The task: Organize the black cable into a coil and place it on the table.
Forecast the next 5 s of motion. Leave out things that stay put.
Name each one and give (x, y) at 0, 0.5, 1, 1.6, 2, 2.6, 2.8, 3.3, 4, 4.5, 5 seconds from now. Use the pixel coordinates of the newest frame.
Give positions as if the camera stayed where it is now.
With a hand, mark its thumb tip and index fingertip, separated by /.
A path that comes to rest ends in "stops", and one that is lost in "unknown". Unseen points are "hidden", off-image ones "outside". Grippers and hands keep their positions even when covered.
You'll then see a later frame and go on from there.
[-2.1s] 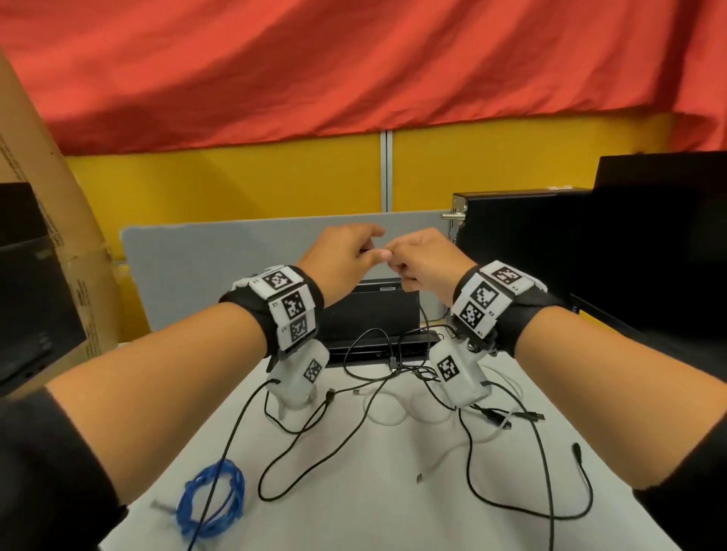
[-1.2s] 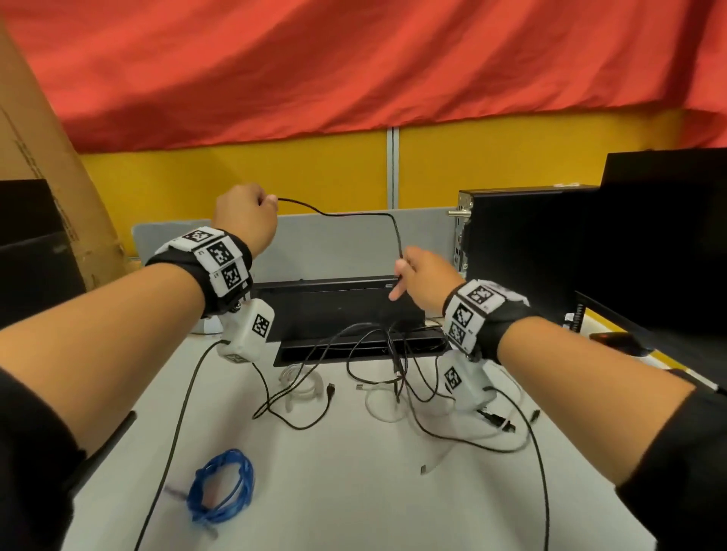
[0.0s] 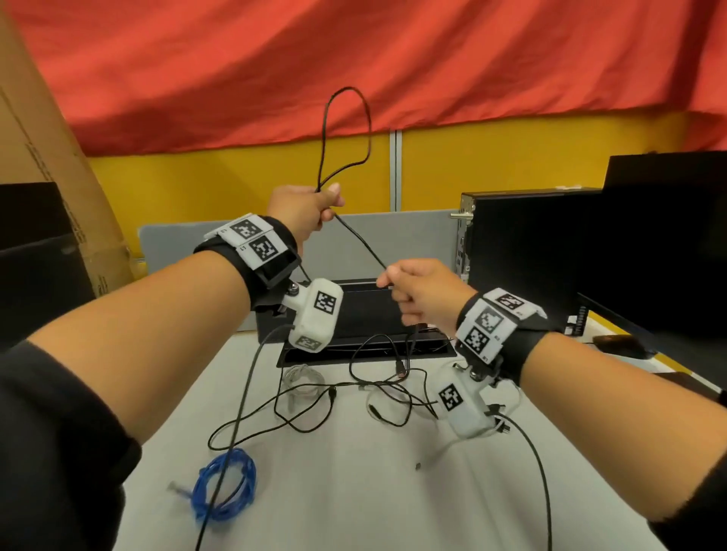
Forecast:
black USB cable: (346, 227) (425, 281) (421, 252) (405, 260) (408, 264) (413, 250) (417, 267) (406, 246) (418, 256) (410, 258) (433, 266)
left hand: (337, 183)/(343, 202) (354, 287)/(320, 248) (377, 256)/(374, 275) (302, 246)/(300, 264) (383, 247)/(380, 264) (331, 244)/(327, 266) (354, 247)/(349, 269) (355, 243)/(344, 270) (331, 239)/(324, 264) (392, 254)/(387, 282) (337, 279)/(338, 301)
right hand: (388, 270)/(378, 288) (442, 269)/(435, 288) (480, 236)/(479, 255) (538, 263)/(536, 275) (425, 275)/(419, 255) (494, 247)/(505, 250) (489, 279)/(501, 284) (452, 239)/(453, 250) (506, 273)/(508, 281) (427, 247)/(427, 257) (506, 243)/(502, 252)

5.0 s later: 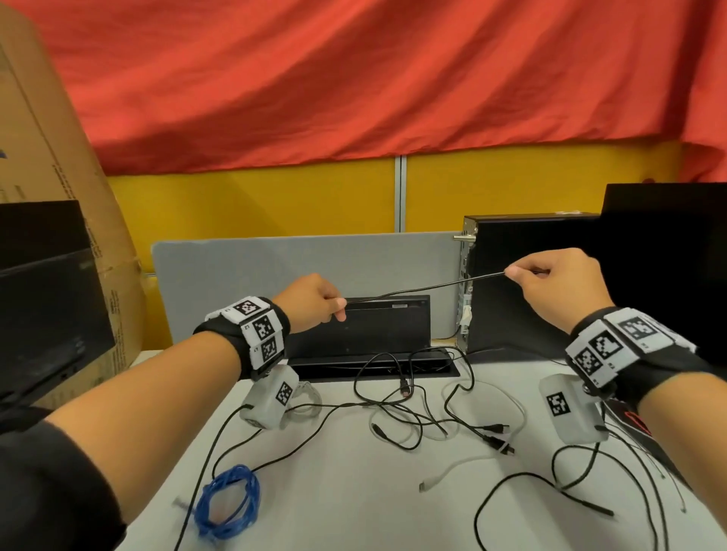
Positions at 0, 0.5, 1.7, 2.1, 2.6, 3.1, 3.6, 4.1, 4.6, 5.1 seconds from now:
black USB cable: (437, 286) (437, 314) (398, 337) (382, 336) (397, 350) (386, 343) (371, 333) (395, 358) (401, 341) (375, 335)
left hand: (345, 298)/(345, 319) (382, 283)/(413, 294) (406, 315)/(431, 324) (387, 304)/(392, 292) (401, 338)/(425, 332) (398, 313)/(427, 326) (376, 300)/(387, 291) (402, 335)/(433, 333) (414, 316)/(434, 319) (383, 308)/(377, 284)
right hand: (508, 266)/(505, 274) (483, 350)/(478, 364) (423, 317)/(416, 348) (398, 374)/(406, 412) (422, 291)/(428, 319) (409, 340)/(407, 371) (384, 373)/(405, 412) (410, 301)/(422, 331) (427, 338)/(424, 369) (401, 376)/(416, 411)

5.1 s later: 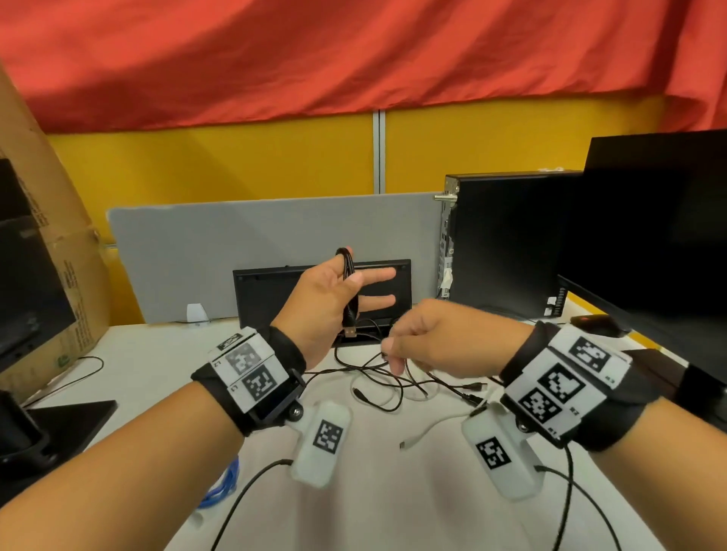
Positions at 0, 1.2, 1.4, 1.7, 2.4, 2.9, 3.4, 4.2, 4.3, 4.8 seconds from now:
black USB cable: (350, 298) (342, 291) (349, 295) (383, 314) (333, 324) (364, 333) (364, 328) (377, 320) (380, 318) (359, 334)
left hand: (359, 270)/(352, 244) (349, 257)/(363, 255) (362, 280)/(372, 286) (379, 299)/(368, 344) (336, 306)/(352, 338) (360, 283)/(348, 325) (367, 282)/(363, 308) (373, 286)/(377, 312) (373, 289)/(374, 315) (345, 301)/(343, 322)
right hand: (377, 339)/(394, 373) (370, 339)/(383, 372) (379, 317)/(390, 340) (403, 294)/(389, 296) (416, 297)/(396, 268) (368, 318)/(356, 243) (377, 296)/(367, 303) (393, 258)/(381, 285) (397, 257)/(386, 286) (453, 251)/(441, 253)

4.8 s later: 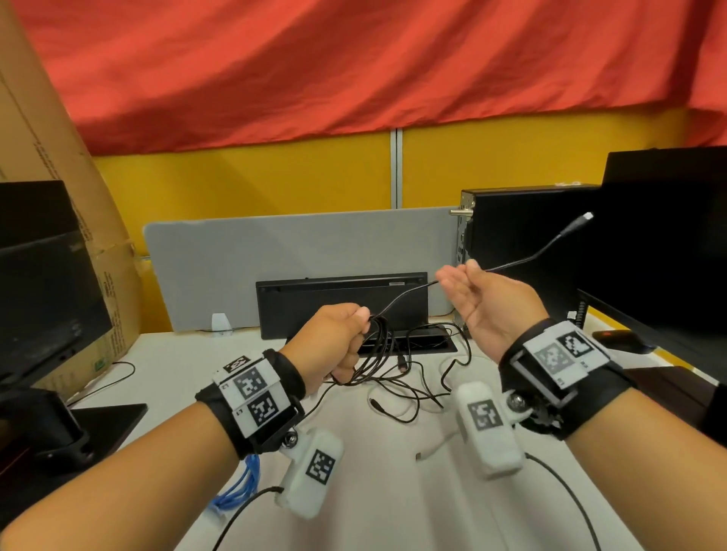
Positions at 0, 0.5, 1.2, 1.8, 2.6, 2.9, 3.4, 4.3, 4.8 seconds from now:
black USB cable: (377, 344) (386, 344) (393, 342) (399, 338) (387, 339) (375, 354) (374, 356) (369, 359) (367, 349)
left hand: (364, 312)/(362, 332) (366, 306)/(367, 322) (374, 295)/(381, 316) (389, 296)/(400, 318) (368, 310)/(380, 324) (361, 324)/(367, 336) (359, 312)/(368, 332) (349, 313)/(358, 334) (342, 305)/(352, 323)
right hand: (468, 265)/(456, 267) (405, 293)/(398, 279) (395, 318)/(378, 311) (403, 323)/(407, 279) (394, 288)/(384, 303) (422, 291)/(402, 320) (402, 309)/(394, 298) (393, 341)/(390, 344) (378, 335)/(368, 338)

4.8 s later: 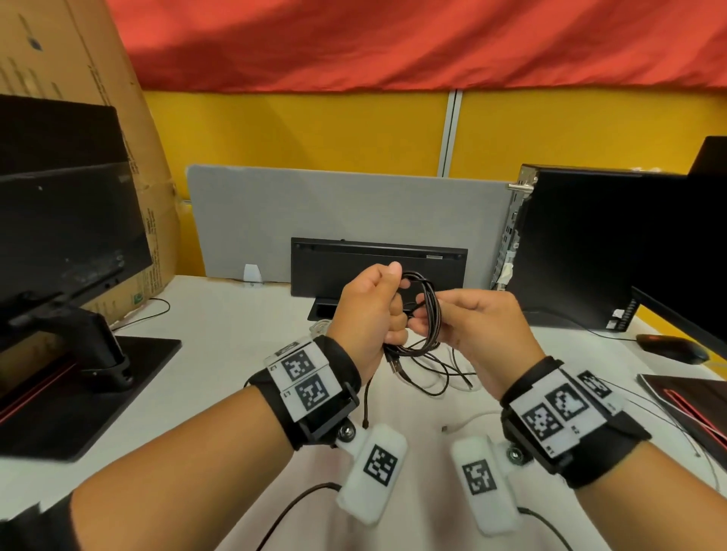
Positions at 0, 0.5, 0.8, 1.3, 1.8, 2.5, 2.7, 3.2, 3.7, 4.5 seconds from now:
black USB cable: (416, 315) (415, 316) (418, 316) (398, 302) (395, 310) (397, 298) (410, 300) (425, 305) (425, 317) (420, 311)
left hand: (394, 267)/(404, 286) (398, 270)/(410, 289) (401, 271)/(414, 289) (380, 260)/(387, 278) (379, 267)/(387, 285) (365, 262)/(380, 278) (379, 266)/(396, 280) (401, 296)/(410, 298) (424, 292)/(440, 288) (422, 273)/(424, 279)
right hand: (429, 302)/(418, 304) (428, 297)/(419, 295) (412, 314)/(398, 292) (425, 300)/(424, 315) (433, 315)/(428, 322) (422, 299)/(412, 302) (420, 309)/(427, 293) (450, 296)/(430, 284) (416, 316)/(405, 305) (431, 303)/(436, 283)

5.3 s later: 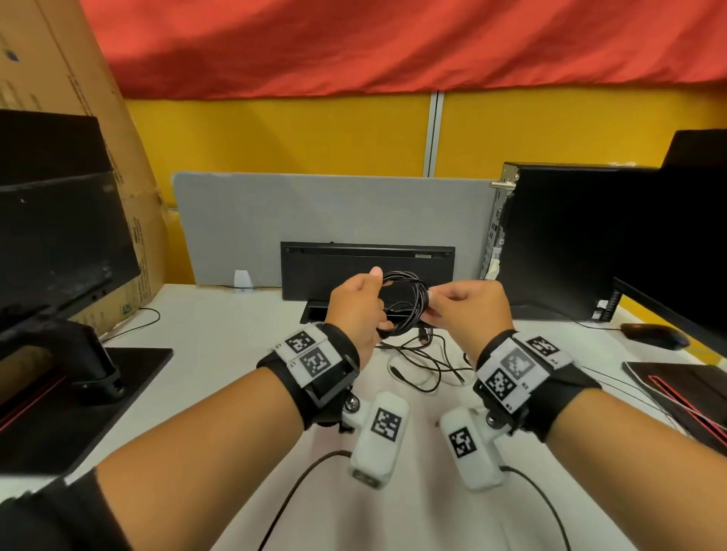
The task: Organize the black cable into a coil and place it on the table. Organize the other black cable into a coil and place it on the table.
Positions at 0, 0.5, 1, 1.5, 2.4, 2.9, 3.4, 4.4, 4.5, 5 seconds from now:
black USB cable: (402, 302) (403, 299) (397, 295) (373, 311) (267, 412) (267, 429) (277, 426) stops
thin black cable: (418, 361) (418, 361) (418, 361) (418, 361) (418, 361) (298, 369) (311, 364) (385, 239) (388, 234) (391, 239)
left hand: (377, 272)/(390, 285) (376, 271)/(394, 279) (380, 276)/(390, 284) (354, 298)/(367, 306) (269, 394)/(263, 394) (268, 412)/(259, 409) (325, 357)/(314, 356) (305, 212)/(289, 235) (291, 202)/(267, 223) (283, 202)/(247, 221)
right hand: (426, 297)/(421, 301) (406, 287)/(411, 277) (407, 283)/(411, 257) (379, 299)/(379, 283) (290, 413)/(294, 407) (314, 390)/(316, 383) (329, 361)/(327, 361) (460, 272)/(463, 284) (480, 269)/(481, 282) (503, 277)/(498, 274)

